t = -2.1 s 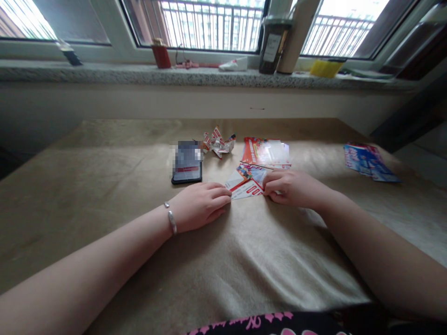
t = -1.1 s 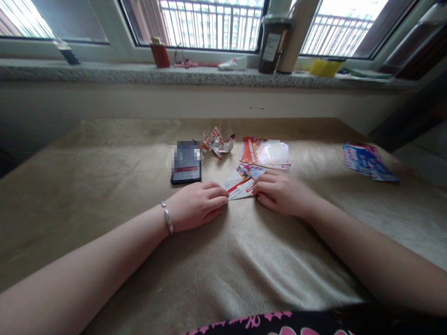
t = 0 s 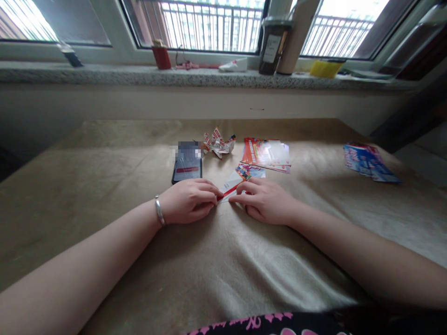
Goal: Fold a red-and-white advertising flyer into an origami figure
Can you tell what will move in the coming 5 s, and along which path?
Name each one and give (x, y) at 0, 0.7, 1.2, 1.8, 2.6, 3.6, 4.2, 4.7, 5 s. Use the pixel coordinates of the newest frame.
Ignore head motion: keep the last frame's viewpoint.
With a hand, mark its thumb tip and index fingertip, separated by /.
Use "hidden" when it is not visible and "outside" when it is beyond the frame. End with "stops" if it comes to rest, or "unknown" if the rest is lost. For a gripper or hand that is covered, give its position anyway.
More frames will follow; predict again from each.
red-and-white folded flyer: (237, 184) (239, 185) (237, 185) (233, 193) (233, 193) (233, 195) (235, 197) (237, 196) (237, 193)
left hand: (212, 204)/(217, 209) (213, 204)/(214, 211) (219, 207)/(225, 211) (224, 217)/(233, 187) (229, 224)/(232, 188) (230, 220)/(236, 190) (226, 208)/(227, 189) (218, 204)/(223, 206) (221, 202)/(222, 205)
right hand: (245, 205)/(230, 202) (255, 200)/(242, 202) (253, 191)/(246, 188) (250, 193)/(240, 190) (242, 197)/(236, 177) (251, 192)/(247, 187) (252, 214)/(251, 207) (256, 206)/(254, 206) (260, 201)/(254, 202)

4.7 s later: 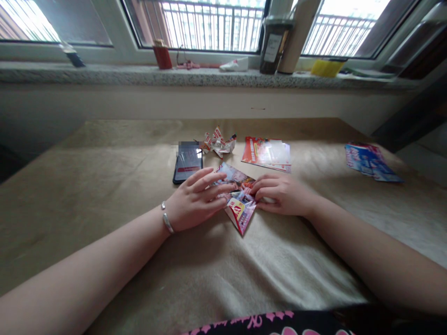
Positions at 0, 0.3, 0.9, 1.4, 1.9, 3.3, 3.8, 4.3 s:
red-and-white folded flyer: (238, 195) (238, 193) (236, 190) (235, 186) stops
left hand: (220, 203)/(225, 205) (223, 201)/(224, 204) (220, 207)/(219, 209) (230, 228)/(245, 209) (229, 230)/(245, 208) (229, 232)/(249, 212) (228, 233)/(247, 207) (231, 227)/(243, 198)
right hand: (257, 205)/(255, 205) (260, 200)/(255, 201) (261, 198)/(256, 201) (256, 196)/(251, 198) (253, 190)/(249, 192) (251, 179)/(252, 178) (253, 177)/(256, 169) (252, 177)/(262, 180)

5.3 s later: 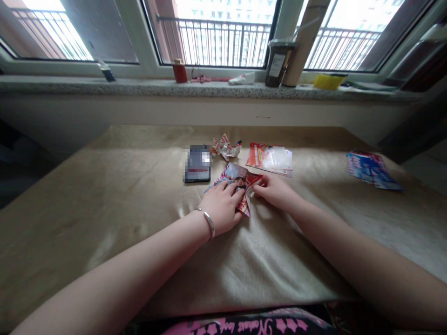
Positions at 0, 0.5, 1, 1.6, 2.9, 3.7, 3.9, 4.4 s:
red-and-white folded flyer: (242, 183) (246, 185) (246, 190) (243, 191) (251, 192) (252, 178) (252, 177) (254, 180)
left hand: (243, 211)/(245, 190) (242, 206)/(245, 187) (245, 204)/(244, 168) (249, 203)/(243, 170) (250, 195)/(248, 194) stops
right hand: (252, 188)/(251, 188) (253, 193)/(251, 189) (255, 193)/(251, 190) (256, 194)/(250, 195) (257, 195)/(253, 194) (258, 197)/(257, 198) (261, 196)/(257, 194) (262, 192)/(261, 195)

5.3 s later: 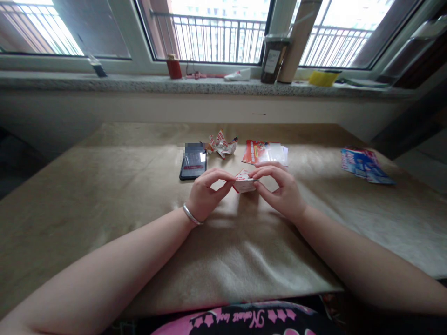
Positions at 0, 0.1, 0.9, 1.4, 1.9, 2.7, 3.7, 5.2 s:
left hand: (233, 183)/(235, 182) (232, 182)/(235, 182) (238, 190)/(238, 191) (239, 190)/(237, 192) (238, 188)/(238, 190) (241, 190)/(238, 193) (238, 188)/(236, 190) (233, 182)/(236, 180)
right hand: (256, 183)/(254, 181) (256, 182)/(254, 184) (250, 189)/(249, 191) (245, 191)/(245, 191) (246, 191)/(244, 192) (250, 190)/(248, 191) (253, 187)/(252, 189) (255, 183)/(254, 185)

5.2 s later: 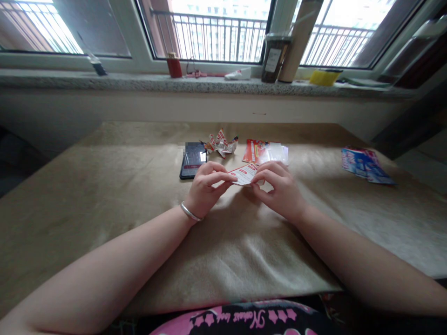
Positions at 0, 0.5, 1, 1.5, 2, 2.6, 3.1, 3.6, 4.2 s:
red-and-white folded flyer: (245, 174) (246, 173) (241, 174) (240, 178) stops
left hand: (234, 181)/(236, 179) (229, 177)/(232, 175) (226, 175)/(228, 172) (228, 180)/(234, 176) (228, 181)/(230, 177) (236, 195)/(240, 189) (236, 199)/(238, 197) (237, 198)/(241, 201) (237, 202)/(245, 201)
right hand: (255, 183)/(255, 185) (256, 183)/(256, 185) (247, 190)/(247, 192) (254, 180)/(250, 177) (254, 194)/(251, 193) (254, 195)/(252, 192) (258, 194)/(253, 194) (255, 191)/(253, 193) (254, 184)/(253, 186)

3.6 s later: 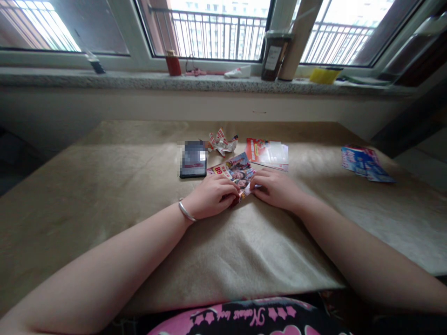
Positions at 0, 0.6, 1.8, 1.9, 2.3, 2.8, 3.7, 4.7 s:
red-and-white folded flyer: (237, 176) (237, 176) (240, 176) (240, 176) (239, 175) (240, 176) (239, 180) (241, 184)
left hand: (236, 196)/(240, 199) (236, 200)/(245, 199) (236, 201)/(250, 194) (236, 201)/(250, 193) (236, 201)/(249, 190) (237, 201)/(248, 193) (240, 204)/(238, 181) (239, 202)/(242, 164)
right hand: (255, 189)/(252, 191) (254, 182)/(252, 184) (258, 171)/(257, 174) (257, 171)/(257, 172) (256, 172)/(260, 164) (256, 177)/(255, 176) (251, 182)/(253, 183) (252, 185)/(248, 185)

